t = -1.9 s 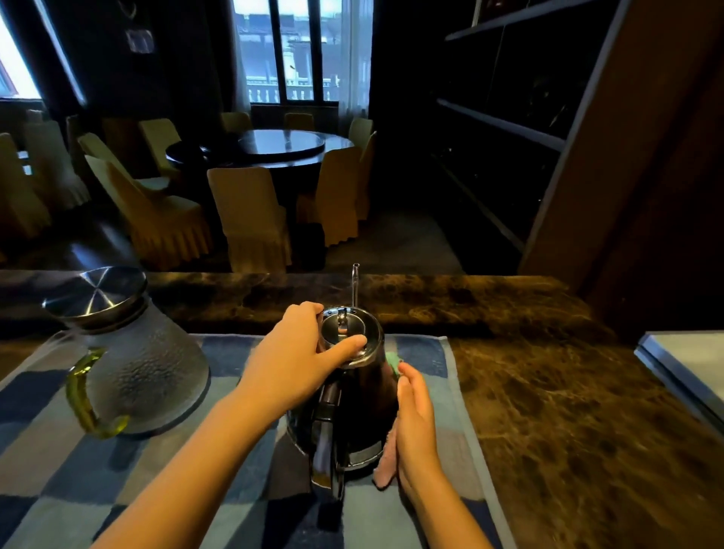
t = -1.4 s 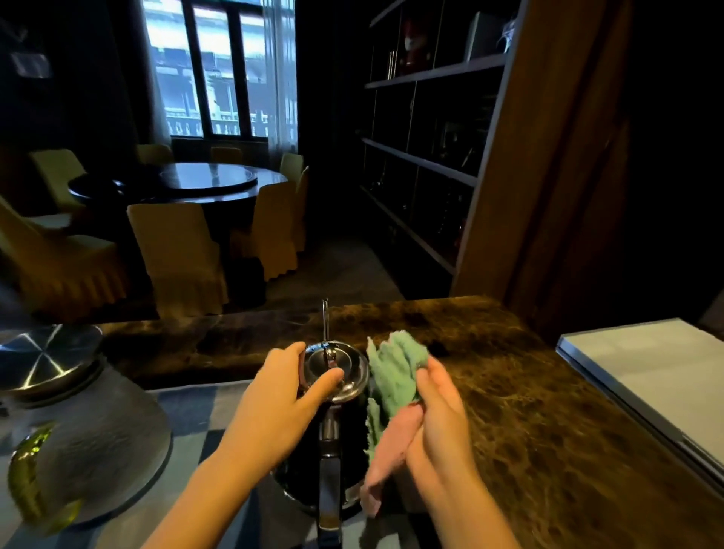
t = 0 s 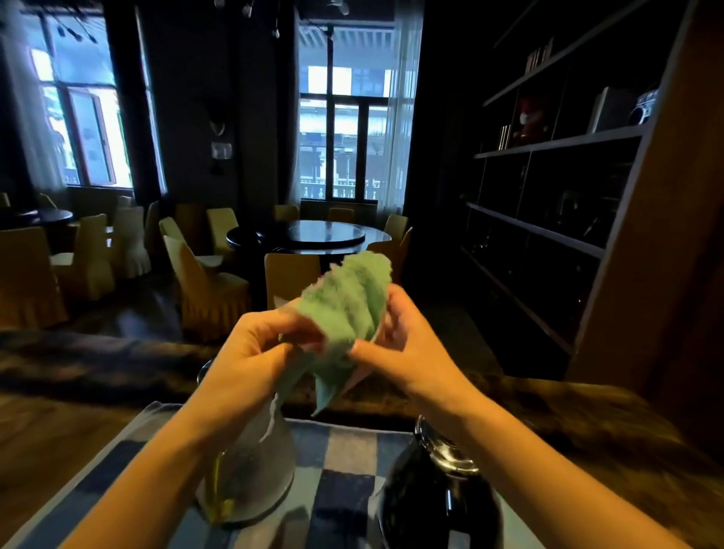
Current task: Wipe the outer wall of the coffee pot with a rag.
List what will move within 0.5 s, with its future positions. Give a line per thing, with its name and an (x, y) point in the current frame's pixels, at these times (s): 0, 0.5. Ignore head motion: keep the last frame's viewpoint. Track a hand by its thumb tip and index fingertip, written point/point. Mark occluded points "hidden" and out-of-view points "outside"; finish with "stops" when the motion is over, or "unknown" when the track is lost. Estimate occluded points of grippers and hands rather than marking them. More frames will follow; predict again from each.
green and pink rag: (342, 317) (339, 380)
left hand: (320, 347)/(350, 328) (292, 325)/(324, 316)
right hand: (343, 347)/(349, 294) (347, 377)/(338, 355)

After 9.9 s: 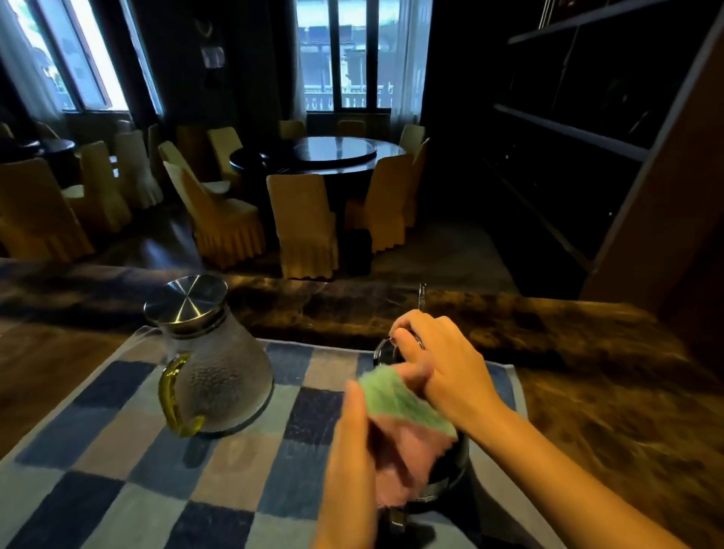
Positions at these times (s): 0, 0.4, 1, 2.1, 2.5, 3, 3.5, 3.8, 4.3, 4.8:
green and pink rag: (405, 432) (411, 444) (432, 487) (401, 523) (401, 502) (419, 457) (415, 514) (404, 505) (404, 455) (418, 511)
left hand: (391, 388)/(432, 381) (440, 448)/(411, 433) (437, 440)/(437, 448) (353, 468)/(392, 461) (408, 411)/(398, 444) (403, 415)/(424, 471) (372, 493)/(402, 497) (404, 401)/(397, 433) (434, 436)/(410, 452) (426, 422)/(430, 461)

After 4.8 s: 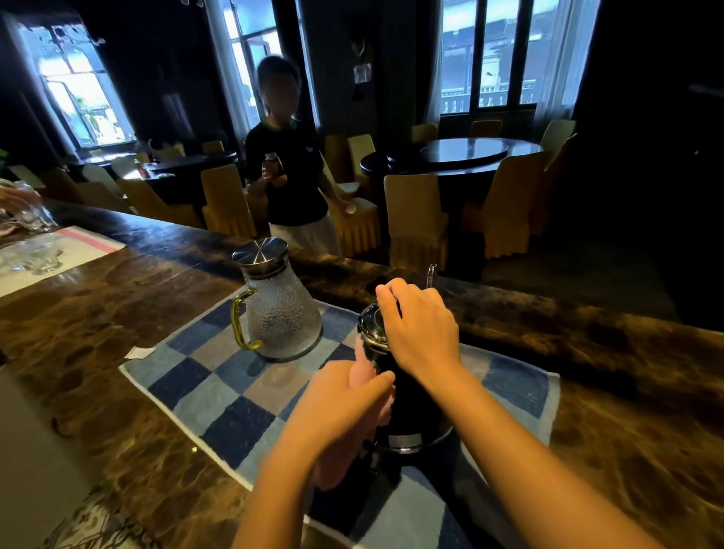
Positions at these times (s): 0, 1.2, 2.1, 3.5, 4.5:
green and pink rag: (358, 430) (360, 432) (361, 413) (366, 447) (360, 436)
left hand: (390, 369)/(380, 397) (382, 345)/(373, 375) (343, 344)/(384, 382) (345, 420)/(355, 412) (331, 390)/(352, 380)

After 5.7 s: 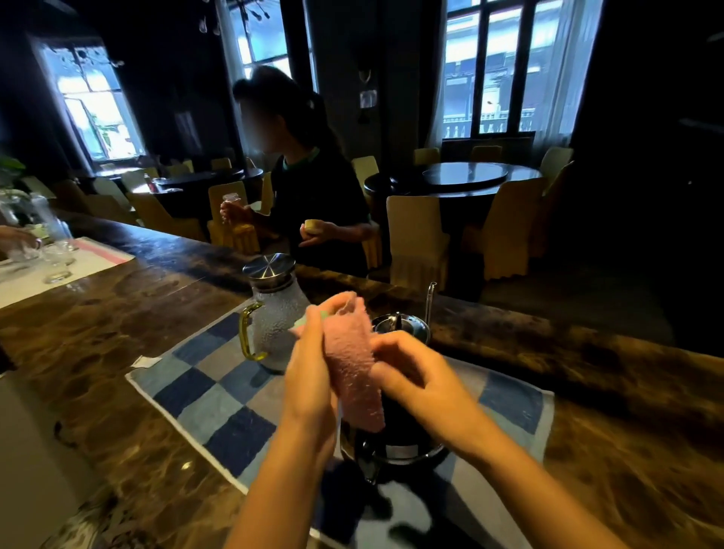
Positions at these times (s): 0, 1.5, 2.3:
green and pink rag: (351, 362) (429, 339) (439, 315)
left hand: (317, 300)/(358, 293) (439, 363)/(398, 305) (437, 363)/(395, 302)
right hand: (361, 367)/(353, 351) (446, 316)/(411, 325) (457, 299)/(432, 303)

